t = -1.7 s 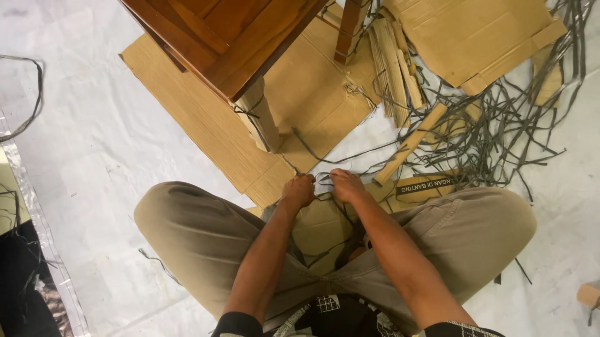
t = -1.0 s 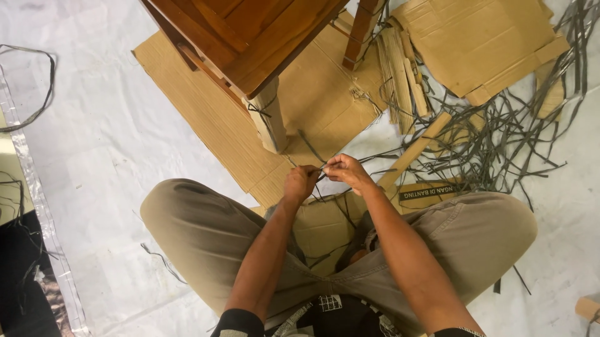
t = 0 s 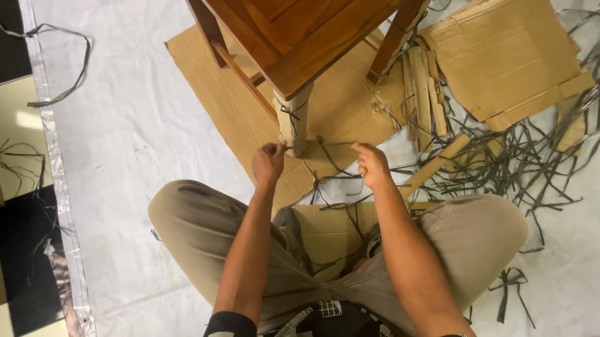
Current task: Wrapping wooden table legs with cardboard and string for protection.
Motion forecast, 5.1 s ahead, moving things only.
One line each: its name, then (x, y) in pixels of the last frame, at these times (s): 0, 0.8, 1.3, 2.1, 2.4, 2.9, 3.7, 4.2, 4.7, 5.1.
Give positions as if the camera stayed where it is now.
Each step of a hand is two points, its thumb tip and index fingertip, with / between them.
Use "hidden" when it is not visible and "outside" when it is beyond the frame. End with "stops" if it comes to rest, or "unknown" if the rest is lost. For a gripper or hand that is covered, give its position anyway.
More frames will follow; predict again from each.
black plastic string piece: (319, 145) (292, 107) (294, 117) (295, 146) (296, 147) (298, 147) (292, 141) (289, 139) (289, 135) (285, 133)
small dark metal snips: hidden hidden (314, 111) (300, 144) (300, 149) (305, 151) (310, 141) (305, 145) stops
left hand: (285, 144)/(284, 152) (275, 119)/(280, 93) (270, 123)/(270, 125) (293, 139)/(292, 142) (296, 139)/(294, 144) (303, 145)/(301, 144) (291, 153)/(291, 144) (287, 140)/(288, 144) (287, 137)/(288, 141) (289, 143)/(290, 135)
right hand: (353, 142)/(356, 143) (308, 113)/(303, 112) (314, 112)/(313, 116) (304, 146)/(300, 142) (300, 153)/(297, 149) (299, 156)/(298, 157) (295, 141)/(297, 139) stops

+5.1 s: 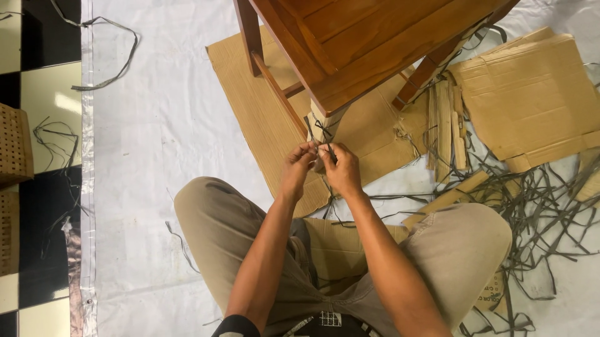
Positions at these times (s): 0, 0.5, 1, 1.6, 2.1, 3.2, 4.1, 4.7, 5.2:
small dark metal snips: (332, 154) (338, 152) (343, 149) (345, 151) (336, 153) (331, 156) (329, 156) stops
left hand: (316, 153)/(318, 145) (314, 153)/(313, 155) (302, 148)/(301, 151) (298, 144)/(297, 147) (313, 168)/(316, 165) (315, 146)/(316, 152) (308, 143)/(311, 149) (311, 142)/(310, 143) (312, 134)/(313, 139)
right hand: (320, 151)/(321, 149) (326, 154)/(328, 146) (334, 148)/(339, 146) (337, 151)/(340, 150) (323, 154)/(321, 146) (321, 157)/(320, 152) (318, 151)/(316, 149) (319, 154)/(322, 153) (323, 161)/(323, 164)

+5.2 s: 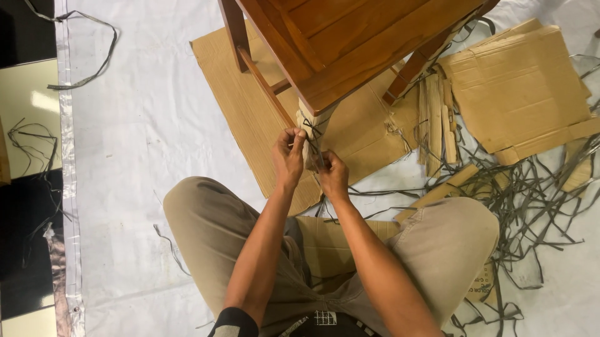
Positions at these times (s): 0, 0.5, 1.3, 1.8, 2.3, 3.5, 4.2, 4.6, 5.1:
black plastic string piece: hidden hidden (325, 190) (327, 187) (351, 133) (319, 150) (311, 173) (315, 171) (312, 168)
small dark metal snips: (319, 157) (319, 158) (332, 213) hidden hidden hidden hidden hidden hidden
left hand: (302, 131)/(304, 136) (313, 139)/(311, 139) (322, 176)/(320, 176) (322, 176)/(322, 180) (293, 138)/(291, 133) (297, 161)/(298, 164) (314, 168)/(313, 168) (315, 168)/(314, 169) (310, 177)/(309, 171)
right hand: (314, 159)/(315, 161) (311, 156)/(313, 159) (335, 208)/(337, 210) (333, 190)/(333, 191) (354, 148)/(354, 146) (335, 156)/(333, 154) (314, 182)/(312, 183) (320, 176)/(320, 170) (320, 177)/(312, 169)

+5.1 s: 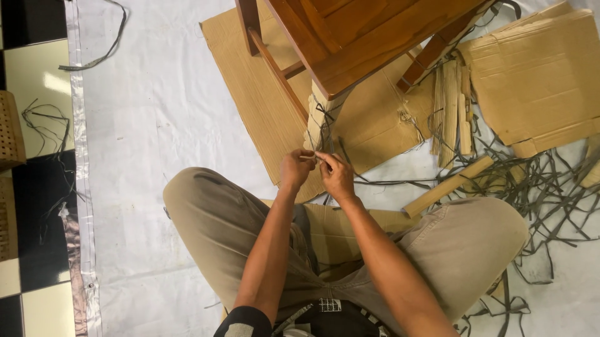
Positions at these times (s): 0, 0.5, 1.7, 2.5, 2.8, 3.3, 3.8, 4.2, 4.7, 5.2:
black plastic string piece: (316, 154) (314, 152) (313, 153) (315, 140) stops
left hand: (314, 163)/(313, 156) (308, 150)/(309, 156) (307, 160)/(306, 159) (294, 140)/(292, 144) (293, 140)/(292, 142) (302, 152)/(308, 151) (306, 141)/(307, 144) stops
right hand: (323, 163)/(315, 154) (320, 159)/(318, 154) (320, 160)/(317, 155) (335, 152)/(332, 147) (328, 154)/(327, 147) (316, 151)/(314, 142) (313, 148)/(310, 144) (313, 149)/(311, 144) (316, 145)/(318, 143) (313, 147)/(312, 142)

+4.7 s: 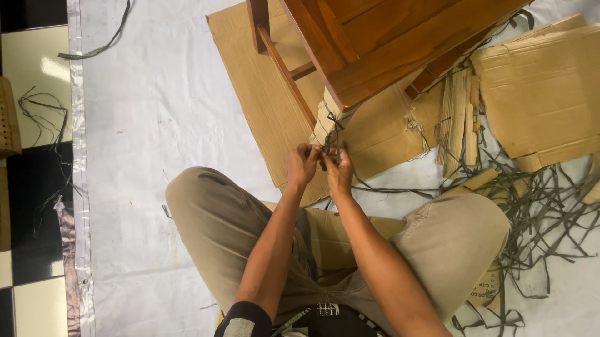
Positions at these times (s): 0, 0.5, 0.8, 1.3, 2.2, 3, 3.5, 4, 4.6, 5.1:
black plastic string piece: (322, 151) (322, 150) (323, 150) (321, 148) (326, 146) (324, 139) stops
black plastic string piece: hidden hidden hidden hidden hidden hidden hidden (363, 205) (370, 193) (377, 156)
small dark metal snips: (337, 154) (338, 153) (338, 153) (338, 153) (337, 153) (324, 199) hidden hidden hidden hidden
left hand: (318, 148)/(318, 154) (318, 150)/(318, 154) (319, 152)/(318, 150) (315, 147)/(313, 148) (323, 143)/(323, 143) (310, 152)/(313, 157) (328, 190)/(330, 189) (356, 194)/(357, 190) (363, 198)/(363, 196) (345, 199)/(345, 199)
right hand: (324, 154)/(326, 151) (321, 155)/(320, 150) (320, 157)/(319, 151) (318, 155)/(319, 154) (326, 160)/(325, 165) (326, 199)/(329, 198) (327, 194)/(331, 194) (375, 207)/(373, 203) (377, 193)/(375, 193) (381, 162)/(379, 167)

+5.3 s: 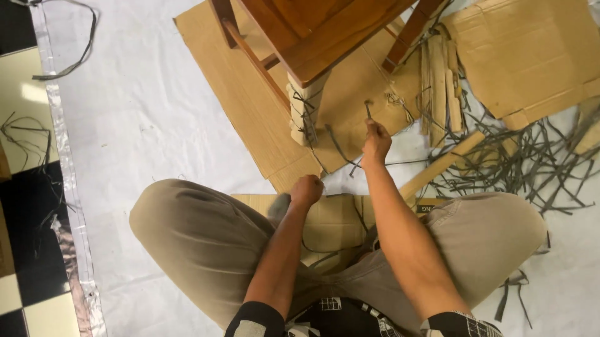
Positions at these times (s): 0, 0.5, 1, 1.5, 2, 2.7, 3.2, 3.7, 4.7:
black plastic string piece: (368, 110) (312, 123) (304, 134) (291, 131) (295, 154) (307, 159) (303, 156) (302, 153) (300, 147)
left hand: (318, 185)/(319, 186) (285, 137)/(281, 116) (286, 143)/(290, 117) (281, 139)/(281, 136) (293, 151)/(292, 150) (311, 156)/(308, 158) (304, 162)/(304, 162) (300, 164)/(302, 159) (286, 140)/(298, 145)
right hand: (370, 120)/(369, 124) (319, 122)/(319, 121) (310, 130)/(314, 134) (315, 126)/(313, 124) (314, 151)/(314, 150) (307, 172)/(305, 171) (302, 156)/(303, 148) (303, 152)/(301, 149) (305, 152)/(307, 152)

